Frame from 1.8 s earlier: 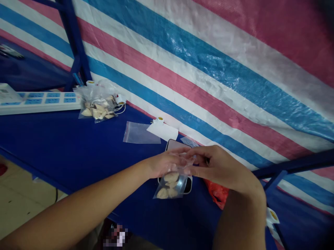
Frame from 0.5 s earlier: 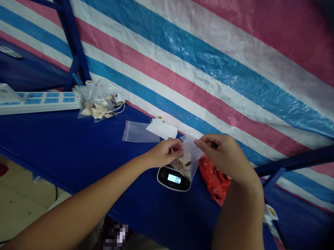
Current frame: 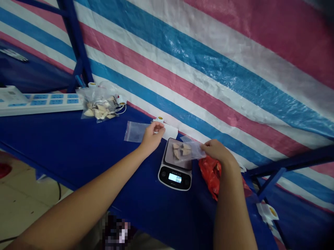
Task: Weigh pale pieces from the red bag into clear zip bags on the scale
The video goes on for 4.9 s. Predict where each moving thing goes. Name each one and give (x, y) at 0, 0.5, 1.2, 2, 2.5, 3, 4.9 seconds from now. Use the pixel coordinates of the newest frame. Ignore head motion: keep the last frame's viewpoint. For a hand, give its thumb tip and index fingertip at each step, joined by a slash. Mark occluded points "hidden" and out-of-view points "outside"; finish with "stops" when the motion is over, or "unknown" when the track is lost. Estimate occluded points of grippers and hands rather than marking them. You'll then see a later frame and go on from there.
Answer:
clear zip bag with pale pieces: (187, 151) (182, 151) (187, 143) (186, 150) stops
left hand: (165, 129)/(163, 128) (169, 141)/(170, 142) (162, 129)/(162, 130) (162, 131)/(162, 131) (162, 131)/(162, 131) (162, 133)/(163, 133) (164, 136)/(165, 135)
right hand: (201, 145)/(204, 152) (192, 149)/(200, 156) (203, 133)/(200, 139) (213, 150)/(208, 145) (211, 149)/(209, 149) (218, 154)/(216, 154) unknown

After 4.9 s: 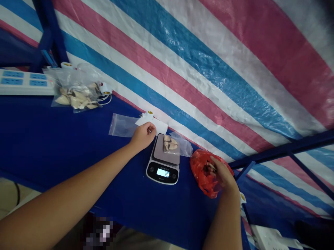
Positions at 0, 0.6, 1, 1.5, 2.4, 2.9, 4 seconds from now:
pale piece: hidden hidden hidden hidden (188, 149) (176, 154) (176, 154)
left hand: (154, 131)/(155, 131) (155, 132)/(156, 131) (155, 132)/(156, 132) (155, 132)/(156, 132) (160, 136)/(159, 136) (154, 130)/(154, 132) (155, 134)/(155, 136)

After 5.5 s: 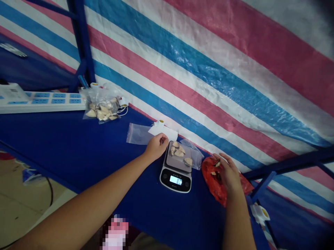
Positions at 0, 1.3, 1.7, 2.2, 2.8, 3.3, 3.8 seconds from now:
clear zip bag with pale pieces: (184, 153) (184, 153) (184, 153) (184, 153) (184, 154) (189, 151) (123, 108)
small pale piece: (218, 165) (181, 149) (181, 149) (181, 149) (181, 149) hidden hidden
left hand: (167, 140)/(167, 142) (166, 136)/(165, 139) (165, 133)/(153, 139) (167, 136)/(156, 144) (167, 137)/(158, 145) (164, 135)/(155, 142) (163, 134)/(154, 142)
right hand: (219, 157)/(219, 155) (207, 155)/(209, 159) (209, 156)/(220, 167) (206, 153)/(206, 161) (198, 154)/(198, 161) (194, 135)/(197, 142) (207, 166)/(208, 172)

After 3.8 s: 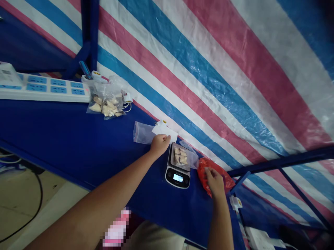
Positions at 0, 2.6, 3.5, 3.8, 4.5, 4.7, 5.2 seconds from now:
clear zip bag: (145, 133) (145, 133) (145, 133) (145, 133) (145, 133) (145, 133) (153, 135)
left hand: (169, 136)/(161, 143) (172, 142)/(164, 144) (170, 142)/(162, 144) (172, 140)/(168, 141) (150, 121)/(142, 116) (150, 125)/(140, 117) (151, 117)/(151, 115)

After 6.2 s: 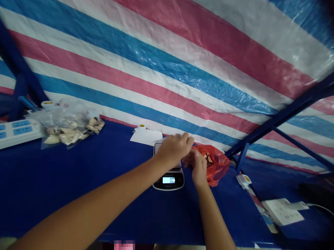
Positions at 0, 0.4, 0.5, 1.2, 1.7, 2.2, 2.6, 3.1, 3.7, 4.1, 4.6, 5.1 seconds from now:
clear zip bag: (182, 151) (172, 155) (171, 155) (171, 155) (172, 154) (172, 173) (168, 167) (164, 158) (164, 156) (164, 157) (165, 159) (168, 164)
few pale pieces: hidden hidden hidden hidden hidden hidden hidden hidden hidden hidden (213, 161) (190, 166)
left hand: (182, 140)/(184, 142) (198, 194)/(198, 195) (201, 217)/(197, 217) (201, 229)/(192, 227) (165, 149)/(161, 153) (181, 199)/(194, 155) (179, 183)/(187, 147) (170, 172)/(175, 148) (168, 169)/(170, 147) (170, 169)/(172, 148) (169, 168)/(172, 148) (176, 179)/(180, 151)
right hand: (195, 151)/(186, 155) (187, 154)/(189, 169) (189, 154)/(193, 169) (191, 156)/(193, 162) (180, 167)/(178, 155) (180, 169)/(180, 169) (189, 161)/(195, 154) outside (201, 158)/(201, 151) (202, 159)/(203, 157) (209, 156)/(216, 162) (185, 160)/(194, 161)

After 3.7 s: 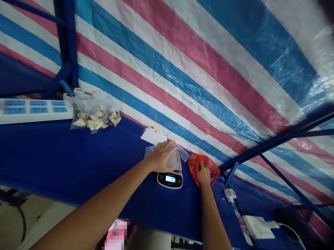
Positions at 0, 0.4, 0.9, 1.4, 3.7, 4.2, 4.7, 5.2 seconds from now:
clear zip bag: (168, 158) (168, 159) (168, 161) (171, 166) (172, 157) (184, 179) (180, 166) (178, 166)
few pale pieces: hidden hidden (209, 171) (193, 169) hidden hidden (172, 161) (172, 160)
left hand: (174, 168)/(179, 150) (175, 169)/(181, 152) (175, 168)/(181, 152) (181, 178)/(188, 155) (175, 167)/(185, 147) (184, 189)/(200, 166) (154, 139)/(154, 135) (153, 139)/(152, 135)
right hand: (199, 167)/(199, 161) (199, 168)/(200, 167) (207, 166)/(211, 173) (191, 164)/(197, 166) (171, 223)/(167, 229) (187, 179)/(184, 178) (188, 175)/(187, 170) (206, 173)/(206, 169)

